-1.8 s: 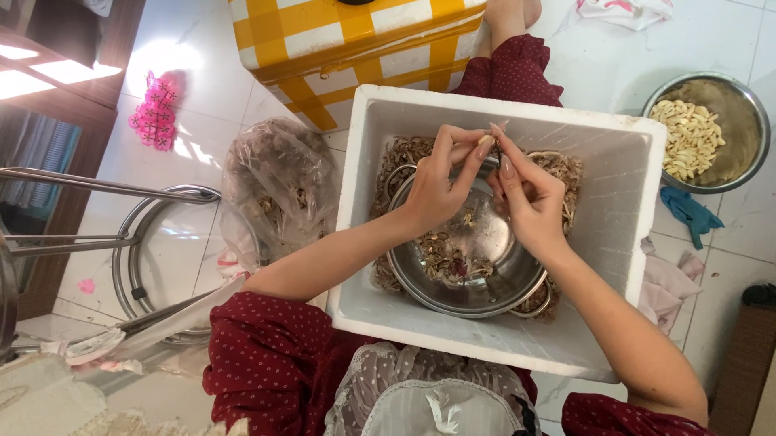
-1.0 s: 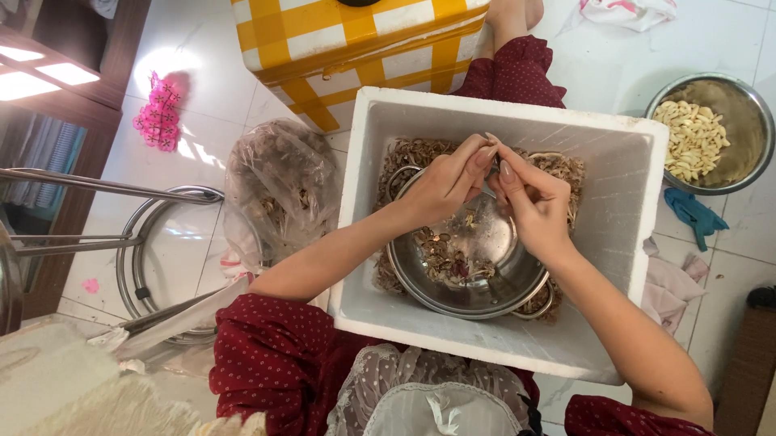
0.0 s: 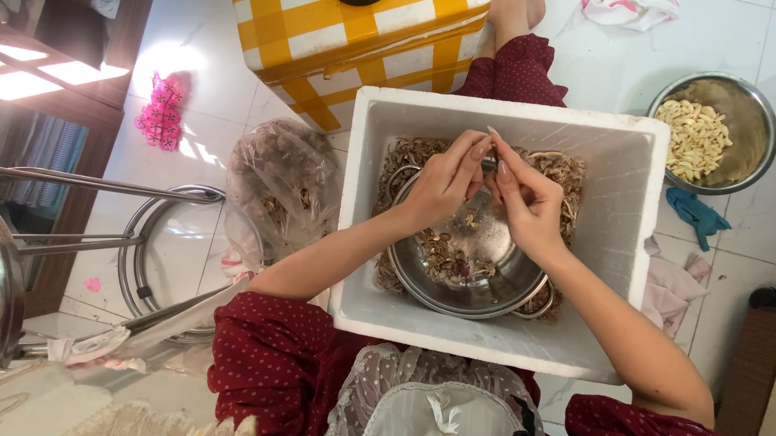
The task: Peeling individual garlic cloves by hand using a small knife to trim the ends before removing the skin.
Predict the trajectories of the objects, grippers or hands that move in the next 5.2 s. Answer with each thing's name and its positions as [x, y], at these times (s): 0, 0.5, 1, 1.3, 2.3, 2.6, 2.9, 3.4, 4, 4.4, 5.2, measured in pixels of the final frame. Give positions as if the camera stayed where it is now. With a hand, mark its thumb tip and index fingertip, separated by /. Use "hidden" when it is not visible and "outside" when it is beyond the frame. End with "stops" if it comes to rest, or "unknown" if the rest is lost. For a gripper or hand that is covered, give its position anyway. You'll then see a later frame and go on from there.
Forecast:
small knife with wooden handle: [504, 176] [511, 174] [509, 174] [509, 174] [509, 173] [509, 172] [509, 172] [513, 172] [510, 172] [513, 172] [525, 187]
left hand: [474, 146]/[498, 151] [473, 146]/[495, 162] [475, 146]/[491, 161] [478, 151]/[490, 164] [482, 146]/[494, 153] [480, 144]/[494, 153] [481, 145]/[494, 152] [481, 159]/[499, 123] [489, 159]/[490, 154] stops

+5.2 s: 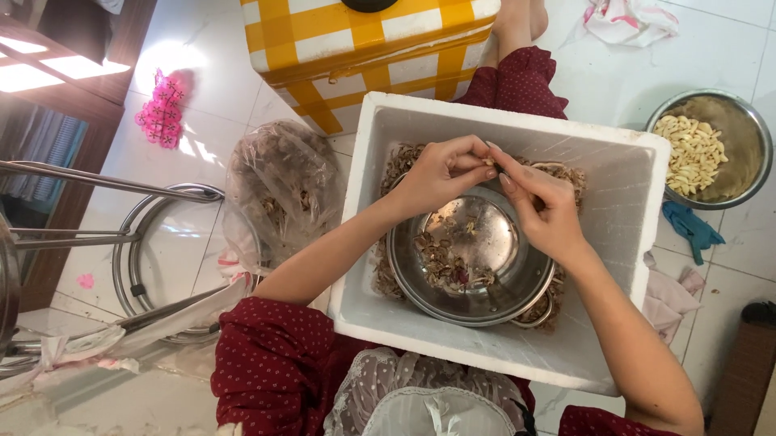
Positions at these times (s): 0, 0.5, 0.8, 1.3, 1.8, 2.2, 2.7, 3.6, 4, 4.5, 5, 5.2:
left hand: [492, 170]/[494, 164] [497, 174]/[500, 167] [491, 185]/[492, 174] [492, 190]/[493, 181] [494, 183]/[500, 173] [487, 163]/[502, 153] [489, 162]/[504, 153] [487, 143]/[510, 132] [487, 149]/[512, 144] [480, 145]/[507, 152] [489, 154]/[500, 137] [494, 166]/[493, 149]
right hand: [503, 177]/[493, 147] [513, 177]/[500, 149] [504, 180]/[489, 150] [512, 186]/[495, 164] [517, 180]/[498, 157] [511, 179]/[500, 143] stops

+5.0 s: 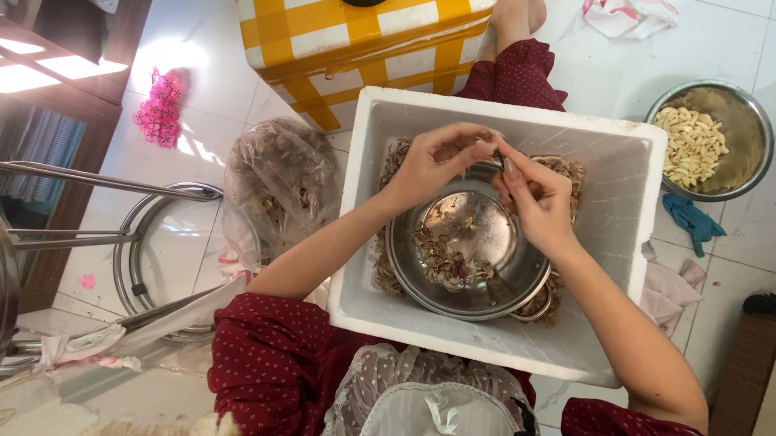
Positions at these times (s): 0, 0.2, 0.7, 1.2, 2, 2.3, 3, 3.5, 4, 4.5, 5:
small knife with wooden handle: [519, 180] [519, 181] [519, 176] [527, 172] [537, 163] [543, 162] [530, 172] [521, 178] stops
left hand: [486, 147]/[497, 130] [492, 159]/[490, 142] [491, 163]/[491, 142] [487, 148]/[492, 128] [478, 134]/[488, 119] [480, 137]/[488, 119] [485, 146]/[489, 118] [480, 152]/[477, 95] [478, 150]/[474, 92] [475, 148]/[476, 94] [477, 154]/[479, 97]
right hand: [512, 166]/[500, 140] [509, 166]/[495, 139] [513, 163]/[501, 136] [521, 154]/[510, 125] [534, 148]/[525, 120] [541, 145]/[535, 116] [513, 161]/[514, 123] [504, 166]/[495, 134] [504, 165]/[495, 135] [500, 164]/[490, 137] [507, 165]/[497, 139]

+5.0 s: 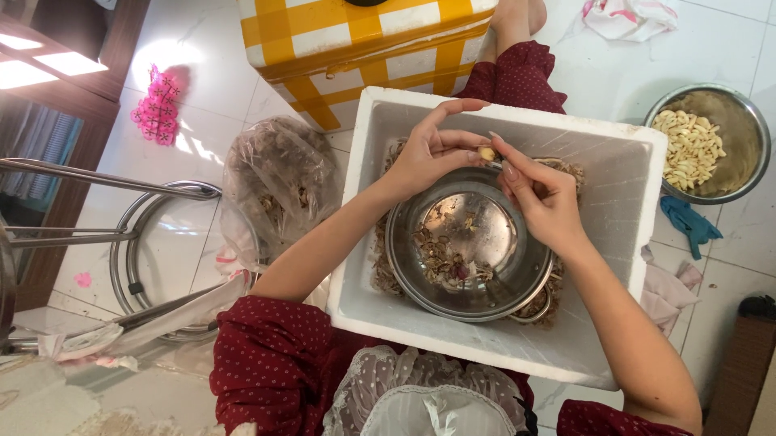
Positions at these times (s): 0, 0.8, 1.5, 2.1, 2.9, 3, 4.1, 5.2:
small knife with wooden handle: [523, 180] [529, 174] [526, 175] [516, 181] [513, 186] [511, 187] stops
left hand: [479, 155]/[482, 98] [484, 159]/[497, 123] [486, 160]/[489, 101] [477, 148]/[482, 106] [476, 148]/[492, 132] [479, 151]/[491, 132] [480, 156]/[493, 130] [481, 154]/[486, 128]
right hand: [509, 167]/[499, 141] [516, 158]/[507, 129] [512, 159]/[509, 127] [499, 168]/[492, 136] [498, 170]/[495, 137] [493, 171]/[495, 137] [488, 173]/[486, 145] [492, 175]/[487, 143]

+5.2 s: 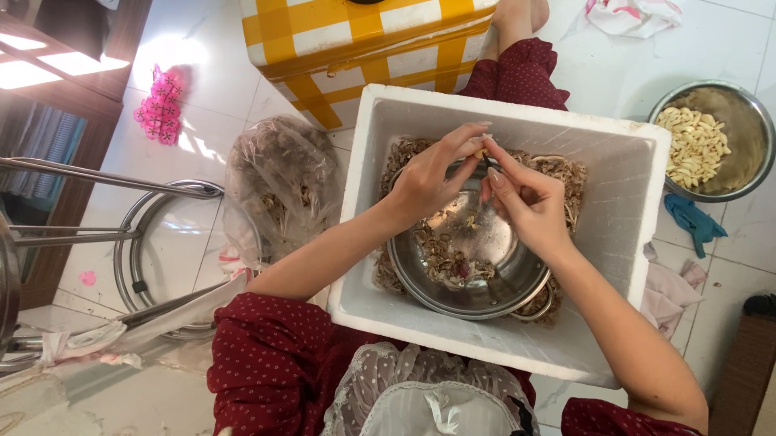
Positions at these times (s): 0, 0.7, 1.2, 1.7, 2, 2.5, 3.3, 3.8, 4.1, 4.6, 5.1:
garlic clove: [479, 154] [485, 155] [480, 154] [480, 156] [479, 158] [486, 160] [480, 155] [468, 165] [467, 175] [468, 186] [480, 200]
small knife with wooden handle: [509, 182] [527, 176] [511, 183] [512, 185] [511, 185] [518, 185] [527, 196] [529, 196] [532, 201] [585, 235] [575, 252]
left hand: [482, 153]/[487, 126] [484, 158]/[492, 133] [480, 154]/[487, 128] [480, 157]/[486, 131] [480, 158]/[488, 133] [480, 164]/[486, 143] [486, 159]/[492, 141] [477, 168]/[477, 155] [469, 178]/[473, 169] [471, 193]/[475, 178] [476, 206]/[493, 191]
right hand: [493, 174]/[488, 141] [513, 162]/[507, 130] [495, 177]/[488, 145] [495, 178]/[489, 145] [495, 175]/[488, 147] [510, 175]/[499, 147] [505, 183]/[515, 138] [509, 190]/[529, 149] [507, 193]/[528, 201] [527, 211]/[536, 189] [518, 231]/[521, 217]

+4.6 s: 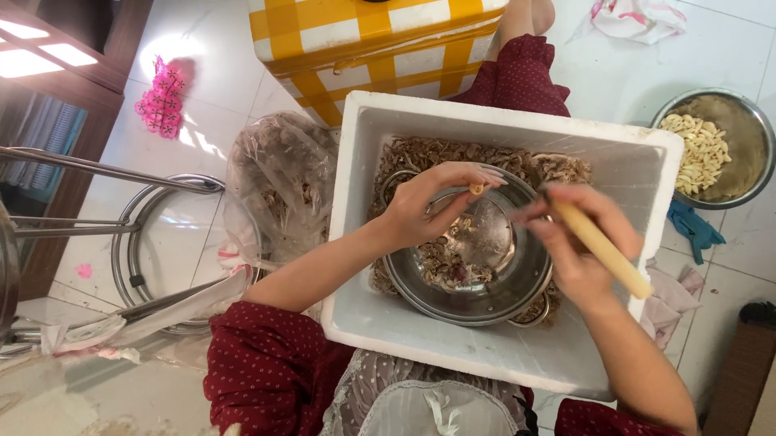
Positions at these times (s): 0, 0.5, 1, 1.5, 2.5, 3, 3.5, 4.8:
garlic clove: [477, 188] [488, 202] [488, 204] hidden hidden [481, 190] stops
small knife with wooden handle: [593, 240] [582, 256] [583, 240] [581, 233] [568, 237] [532, 253] [547, 249] [554, 237]
left hand: [479, 194]/[484, 180] [484, 208]/[502, 193] [486, 206]/[503, 195] [487, 211]/[505, 201] [485, 203]/[502, 195] [478, 192]/[494, 183] stops
right hand: [535, 214]/[545, 192] [526, 234]/[528, 220] [514, 226]/[516, 207] [514, 216]/[515, 213] [516, 221]/[520, 209] [514, 226]/[498, 227] [508, 225]/[499, 223] [511, 224]/[515, 211]

